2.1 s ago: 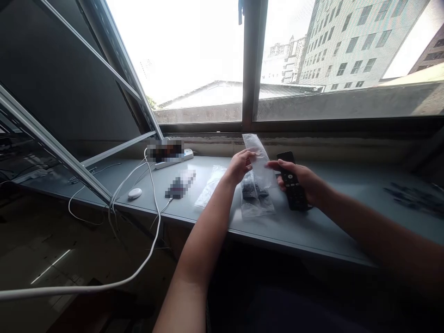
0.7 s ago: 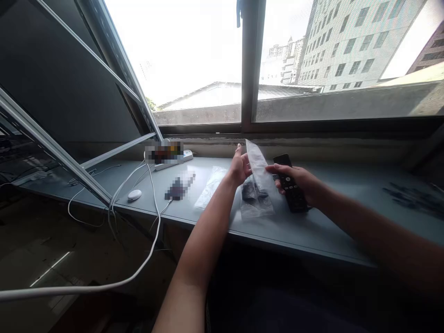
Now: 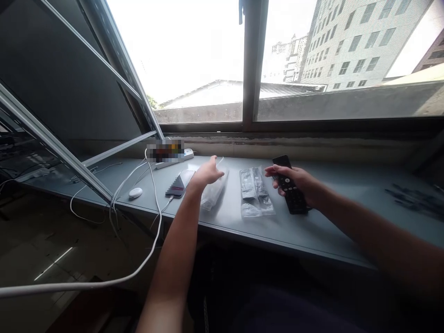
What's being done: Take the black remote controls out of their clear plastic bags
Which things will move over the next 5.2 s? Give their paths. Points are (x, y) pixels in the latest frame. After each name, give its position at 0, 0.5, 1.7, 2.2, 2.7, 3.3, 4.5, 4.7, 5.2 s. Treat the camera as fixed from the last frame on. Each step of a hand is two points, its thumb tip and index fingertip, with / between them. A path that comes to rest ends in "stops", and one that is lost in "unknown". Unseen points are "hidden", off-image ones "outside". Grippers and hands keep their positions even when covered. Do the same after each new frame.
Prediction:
black remote control: (289, 184) (290, 188) (286, 170) (283, 170) (281, 169) (281, 168) (277, 170) (279, 170) (274, 170)
left hand: (222, 174)/(217, 158) (282, 158)/(273, 155) (259, 155)/(259, 165) (259, 158)/(258, 168) stops
right hand: (272, 169)/(269, 171) (271, 166)/(271, 175) (283, 161)/(272, 164) (285, 161)/(274, 161) (285, 162)/(272, 161) (285, 161)/(272, 162) (281, 159)/(271, 163) (281, 163)/(272, 163) (276, 173)/(270, 164)

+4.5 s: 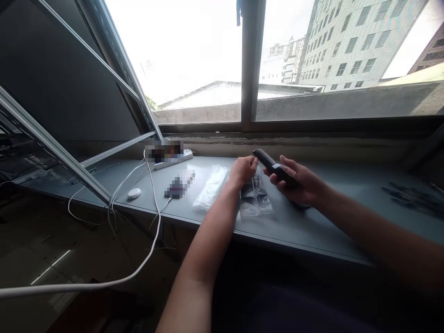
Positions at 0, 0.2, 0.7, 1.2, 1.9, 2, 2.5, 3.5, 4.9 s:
black remote control: (275, 169) (277, 169) (272, 169) (274, 168) (276, 169) (275, 164) (275, 179) (275, 189) (274, 188)
right hand: (279, 159)/(270, 162) (279, 163)/(270, 163) (275, 172)/(268, 163) (265, 179)/(268, 170) (268, 172)/(269, 166) (269, 171)/(270, 164) (272, 174)/(268, 165) (268, 183)/(268, 179) (266, 190)/(254, 186)

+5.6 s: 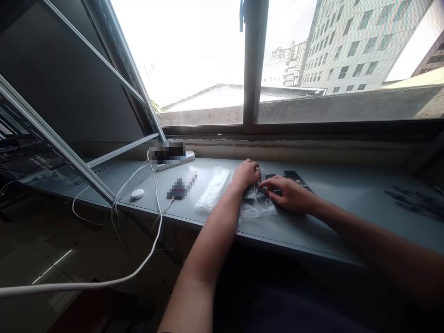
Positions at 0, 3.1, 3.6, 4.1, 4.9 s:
black remote control: (262, 190) (282, 183) stops
clear plastic bag: (264, 194) (287, 190) (286, 187) (282, 185) (277, 177)
left hand: (259, 169)/(259, 167) (268, 156)/(277, 165) (270, 156)/(282, 163) (270, 157)/(278, 167) (266, 154)/(278, 163)
right hand: (267, 192)/(258, 189) (269, 177)/(268, 181) (269, 176)/(269, 182) (270, 175)/(269, 179) (271, 177)/(271, 182)

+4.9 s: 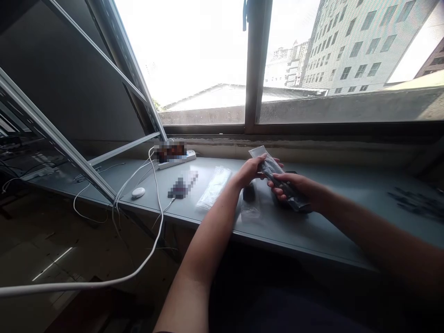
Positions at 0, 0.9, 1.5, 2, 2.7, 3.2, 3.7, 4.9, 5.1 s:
black remote control: (284, 185) (285, 185) (282, 184) (282, 183) (283, 183) (285, 185) (290, 179) (293, 177) (294, 176)
clear plastic bag: (279, 178) (276, 175) (272, 171) (266, 167) (265, 165) (257, 160) (250, 156) stops
left hand: (268, 154)/(280, 163) (272, 156)/(279, 168) (271, 154)/(279, 166) (270, 153)/(276, 164) (267, 153)/(275, 162) (262, 150)/(270, 154) (247, 148)/(254, 144) (236, 153)/(237, 151) (246, 159)/(244, 154)
right hand: (272, 177)/(272, 182) (271, 178)/(269, 176) (273, 177)/(269, 177) (272, 177)/(269, 179) (272, 176)/(268, 179) (273, 175)/(267, 179) (279, 168)/(271, 164) (279, 166)/(274, 165) (279, 164)/(275, 164)

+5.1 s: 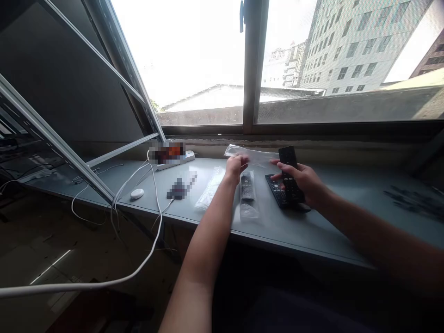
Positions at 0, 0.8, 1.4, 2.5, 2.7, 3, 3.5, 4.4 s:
black remote control: (292, 176) (285, 182) (291, 176) (287, 181) (286, 181) (288, 180) (286, 183) (282, 168)
clear plastic bag: (251, 156) (257, 174) (261, 167) (257, 171) (252, 170) (231, 169) (220, 193) (220, 193)
left hand: (245, 159)/(242, 154) (261, 161)/(262, 147) (259, 153)/(261, 153) (247, 145)/(259, 149) (254, 153)/(250, 151) (236, 159)/(233, 150) (235, 161)/(230, 159) (251, 150)/(256, 152)
right hand: (276, 164)/(273, 164) (271, 170)/(266, 175) (276, 164)/(273, 165) (275, 166)/(264, 170) (273, 167)/(264, 171) (273, 166)/(264, 170) (272, 166)/(264, 174) (282, 160)/(271, 167)

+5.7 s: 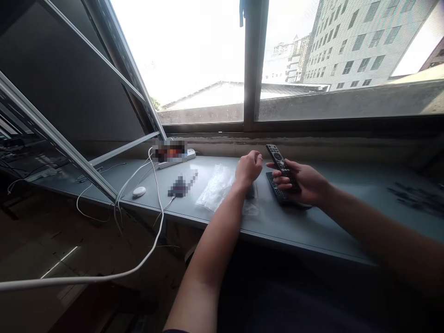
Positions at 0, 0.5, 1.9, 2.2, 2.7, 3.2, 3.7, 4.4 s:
black remote control: (284, 168) (278, 172) (283, 168) (283, 163) (279, 160) (282, 166) (270, 178) (267, 191)
left hand: (261, 156)/(263, 157) (256, 159)/(261, 159) (260, 157)/(263, 158) (260, 157)/(262, 158) (260, 158)/(262, 159) (260, 158)/(262, 159) (250, 155)/(253, 153) (253, 156)/(252, 153)
right hand: (282, 162)/(269, 161) (280, 162)/(271, 164) (284, 163)/(272, 162) (283, 161)/(275, 160) (275, 166)/(278, 162) (271, 171)/(273, 163) (266, 178)/(262, 169) (264, 187)/(260, 185)

